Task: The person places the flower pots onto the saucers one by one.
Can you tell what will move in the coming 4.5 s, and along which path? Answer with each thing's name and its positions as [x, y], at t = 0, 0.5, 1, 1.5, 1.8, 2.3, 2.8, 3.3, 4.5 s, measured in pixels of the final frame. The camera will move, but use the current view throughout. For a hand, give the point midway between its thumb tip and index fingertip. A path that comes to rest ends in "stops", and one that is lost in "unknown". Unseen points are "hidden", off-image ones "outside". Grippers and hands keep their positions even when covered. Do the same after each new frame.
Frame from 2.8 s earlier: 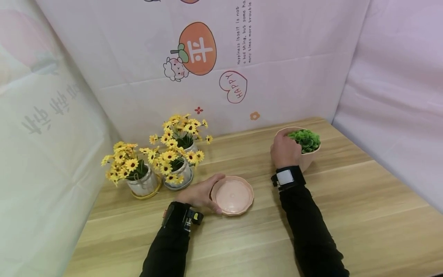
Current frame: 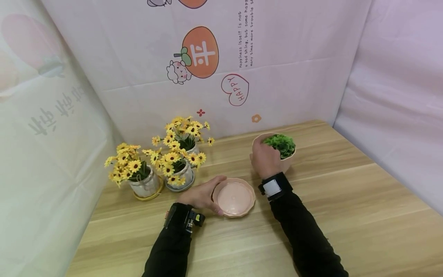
pink pot with green plant: [275, 154] [268, 156] [262, 157] [257, 159] [257, 159] [257, 158] [251, 159] [242, 167] [234, 185]
right hand: [264, 143] [256, 147] [246, 154] [242, 159] [242, 158] [243, 157] [238, 159] [230, 166] [218, 187]

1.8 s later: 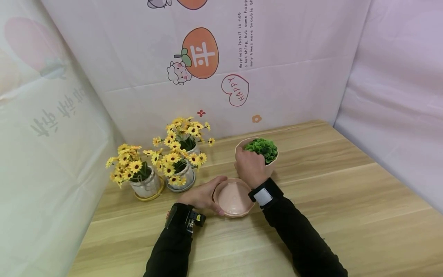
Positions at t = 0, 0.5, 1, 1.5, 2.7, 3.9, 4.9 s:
pink pot with green plant: [258, 159] [257, 158] [251, 159] [243, 167] [234, 185] stops
left hand: [231, 194] [231, 194] [231, 193] [232, 192] [228, 203] [232, 195] [233, 192]
right hand: [243, 158] [244, 157] [238, 159] [230, 166] [219, 187] [251, 149] [247, 175]

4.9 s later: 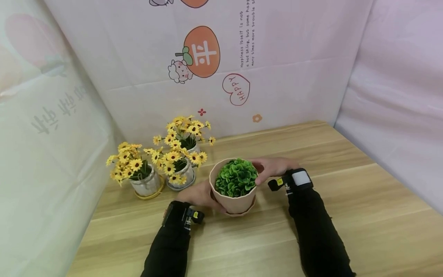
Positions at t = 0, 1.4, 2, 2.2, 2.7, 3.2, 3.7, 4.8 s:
pink plastic saucer: [235, 202] [233, 193] [232, 189] [231, 188] [230, 185] [231, 185] [231, 181] [230, 171]
pink pot with green plant: [235, 185] [231, 174] [229, 170] [229, 169] [227, 167] [228, 167] [228, 163] [228, 154]
left hand: [233, 191] [223, 174] [221, 170] [220, 168] [220, 165] [223, 165] [223, 162] [224, 152]
right hand: [247, 174] [247, 162] [241, 162] [238, 162] [232, 161] [228, 163] [229, 162] [234, 147]

